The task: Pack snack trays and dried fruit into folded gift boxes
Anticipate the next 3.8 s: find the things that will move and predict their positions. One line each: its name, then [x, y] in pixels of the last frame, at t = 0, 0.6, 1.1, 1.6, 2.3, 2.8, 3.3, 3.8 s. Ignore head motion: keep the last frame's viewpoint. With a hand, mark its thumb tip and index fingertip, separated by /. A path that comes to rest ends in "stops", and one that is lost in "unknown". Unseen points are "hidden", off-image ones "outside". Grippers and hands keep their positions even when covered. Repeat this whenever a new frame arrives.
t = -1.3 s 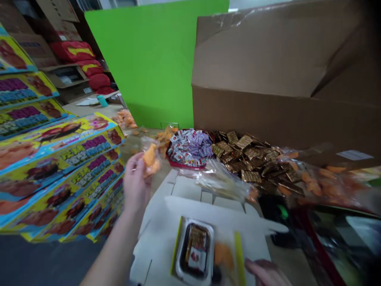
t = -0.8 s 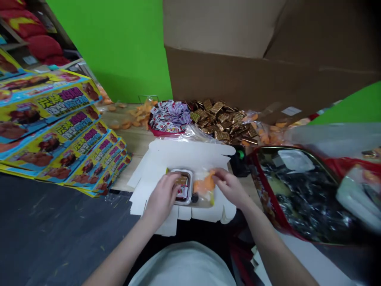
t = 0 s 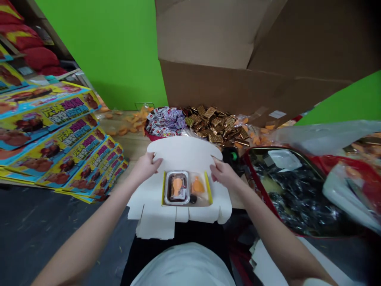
yellow printed gift box: [186, 184] [187, 203] [184, 180] [183, 179] [184, 181] [193, 176] [187, 179] [189, 178]
left hand: [161, 161]/[160, 159] [163, 209]/[169, 192] [170, 183]/[167, 173] [166, 178]/[150, 159] [162, 190]/[166, 174] [177, 183]/[186, 169] [172, 187]/[183, 176] [177, 188]/[184, 175]
right hand: [211, 167]/[205, 167] [211, 214]/[208, 194] [214, 164]/[210, 162] [209, 184]/[207, 168] [205, 186]/[204, 162] [214, 184]/[212, 172] [245, 159]/[241, 164] [242, 174]/[242, 179]

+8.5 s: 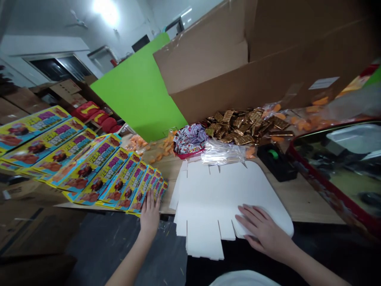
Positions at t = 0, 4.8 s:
left hand: [156, 209]/[159, 194] [199, 185]/[198, 181]
right hand: [250, 232]/[236, 218] [242, 151]/[235, 150]

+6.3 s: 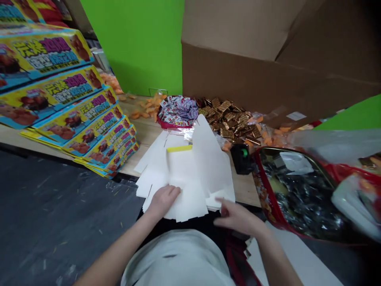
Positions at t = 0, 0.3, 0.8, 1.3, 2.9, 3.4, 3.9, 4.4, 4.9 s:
yellow printed gift box: [188, 175] [186, 171] [188, 170] [186, 168] [184, 171] [185, 170] [184, 170] [194, 168] [192, 166]
wrapped wooden stick: hidden hidden hidden hidden [210, 133] [207, 141] [200, 159] stops
small foil tray: hidden hidden hidden hidden hidden hidden hidden [313, 148] [188, 166]
left hand: [177, 195]/[179, 190] [178, 219]/[180, 195] [178, 190]/[175, 184] [180, 193]/[177, 195] [192, 197]/[200, 184] [193, 199]/[192, 179] [196, 199]/[196, 184] [206, 192]/[210, 174] [184, 182]/[189, 182]
right hand: [211, 216]/[211, 210] [206, 179]/[196, 186] [202, 190]/[204, 184] [189, 193]/[186, 194] [226, 144]/[223, 144] unknown

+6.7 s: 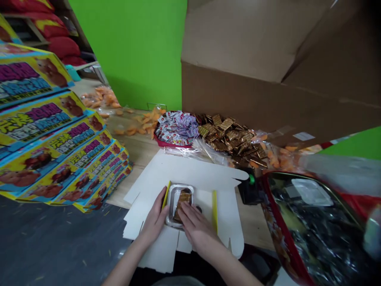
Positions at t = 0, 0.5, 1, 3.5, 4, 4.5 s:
yellow printed gift box: [190, 207] [191, 204] [191, 204] [196, 199] stops
gold snack packet: [183, 203] [188, 197] stops
wrapped orange snack: hidden hidden hidden [274, 152] [280, 149] [210, 209]
left hand: [167, 206]/[165, 189] [160, 191]/[161, 183] [169, 133]/[168, 133] unknown
right hand: [185, 220]/[178, 207] [197, 223]/[188, 210] [210, 214]/[203, 207] [275, 147]/[278, 149] [285, 141]/[280, 146] [213, 205]/[216, 191]

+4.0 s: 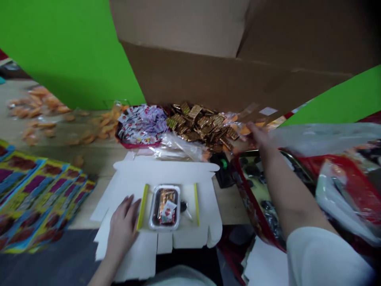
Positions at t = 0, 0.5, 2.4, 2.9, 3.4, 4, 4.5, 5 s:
yellow printed gift box: [170, 204] [170, 204] [170, 204] [170, 204] [171, 206] [165, 229] stops
wrapped orange snack: [244, 131] [185, 207] [183, 203] [183, 203] [183, 203] [183, 203] hidden hidden
wrapped orange snack: hidden hidden [103, 142] [104, 131] [85, 139] [155, 248] [158, 218] [158, 218]
wrapped orange snack: hidden hidden hidden hidden [97, 146] [188, 235] [183, 214] [183, 214]
left hand: [136, 217]/[138, 204] [137, 217]/[138, 205] [107, 143]/[104, 140] [103, 133]/[106, 134] [85, 138]/[89, 140] [141, 257]/[150, 240] [143, 224]/[140, 202] [138, 215]/[146, 199]
right hand: [246, 124]/[243, 129] [184, 205]/[187, 190] unknown

